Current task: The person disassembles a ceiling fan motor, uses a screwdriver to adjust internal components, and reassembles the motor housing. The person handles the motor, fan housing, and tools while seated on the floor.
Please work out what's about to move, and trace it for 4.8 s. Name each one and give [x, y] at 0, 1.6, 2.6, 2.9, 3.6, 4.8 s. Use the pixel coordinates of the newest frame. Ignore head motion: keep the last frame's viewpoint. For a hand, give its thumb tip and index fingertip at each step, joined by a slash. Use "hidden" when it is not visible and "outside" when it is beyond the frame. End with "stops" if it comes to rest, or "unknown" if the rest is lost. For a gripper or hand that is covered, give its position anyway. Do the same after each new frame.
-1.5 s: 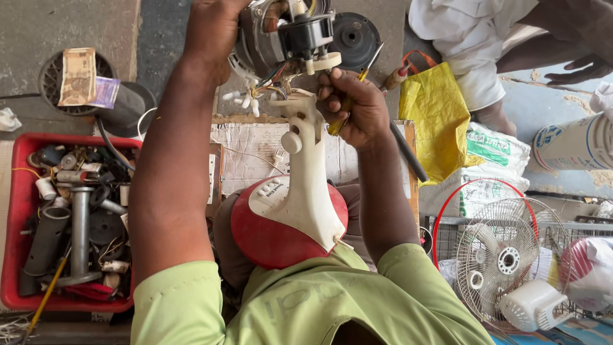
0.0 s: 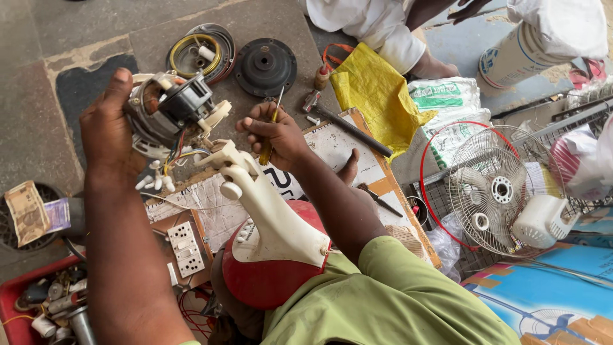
red and white table fan with exposed motor: [247, 182] [254, 184] [255, 182] [255, 181] [250, 184] [229, 185]
small yellow-handled screwdriver: [272, 125] [257, 135] [281, 118] [282, 117] [286, 126] [242, 127]
right hand: [245, 117]/[247, 111] [228, 120]/[228, 111] [260, 113]/[261, 101] [257, 114]/[259, 105] [246, 118]/[248, 112] [222, 125]/[221, 124]

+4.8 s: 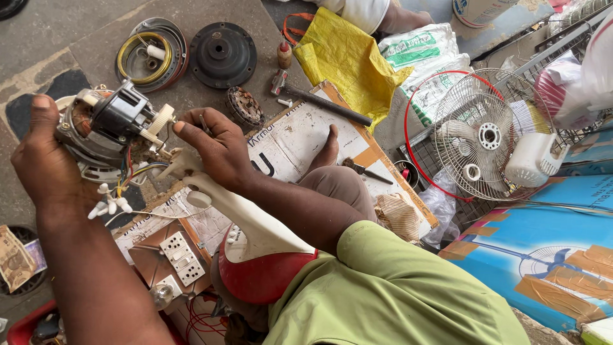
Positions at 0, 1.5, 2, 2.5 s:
red and white table fan with exposed motor: [206, 187] hidden hidden [229, 181]
small yellow-handled screwdriver: [204, 125] [232, 124] [227, 124] [232, 126]
right hand: [181, 127]/[181, 125] [245, 137]/[238, 118] [243, 131]/[232, 124] [247, 121]/[238, 130]

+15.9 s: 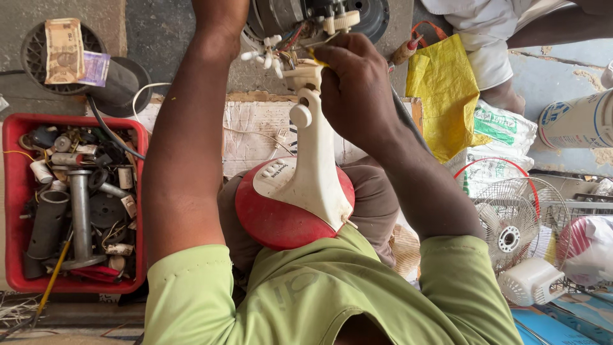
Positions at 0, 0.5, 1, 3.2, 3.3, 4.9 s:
red and white table fan with exposed motor: [311, 125] [312, 124] hidden hidden hidden [264, 99]
small yellow-handled screwdriver: [321, 59] [322, 61] [389, 42] [336, 143] [336, 145] [324, 149]
right hand: [330, 69]/[317, 54] [333, 68]/[319, 51] [394, 48]/[414, 32] [344, 140]/[349, 142] [345, 144]/[344, 146] [375, 223]/[406, 231]

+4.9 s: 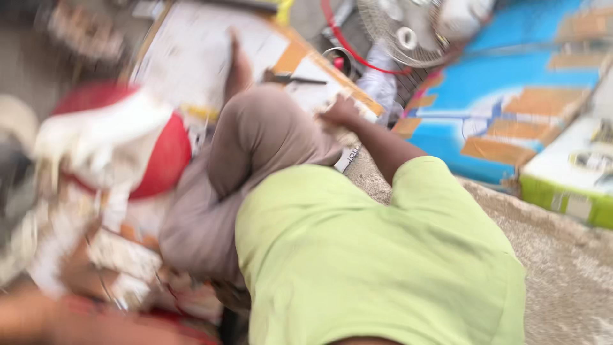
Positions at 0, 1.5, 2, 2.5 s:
red and white table fan with exposed motor: [81, 149] [54, 168] stops
white plastic motor cover: [466, 13] hidden hidden outside
left hand: outside [133, 228]/[130, 225] [148, 193]/[151, 193] [149, 196]/[153, 197]
right hand: [306, 111]/[336, 82] [370, 78]/[360, 74] unknown

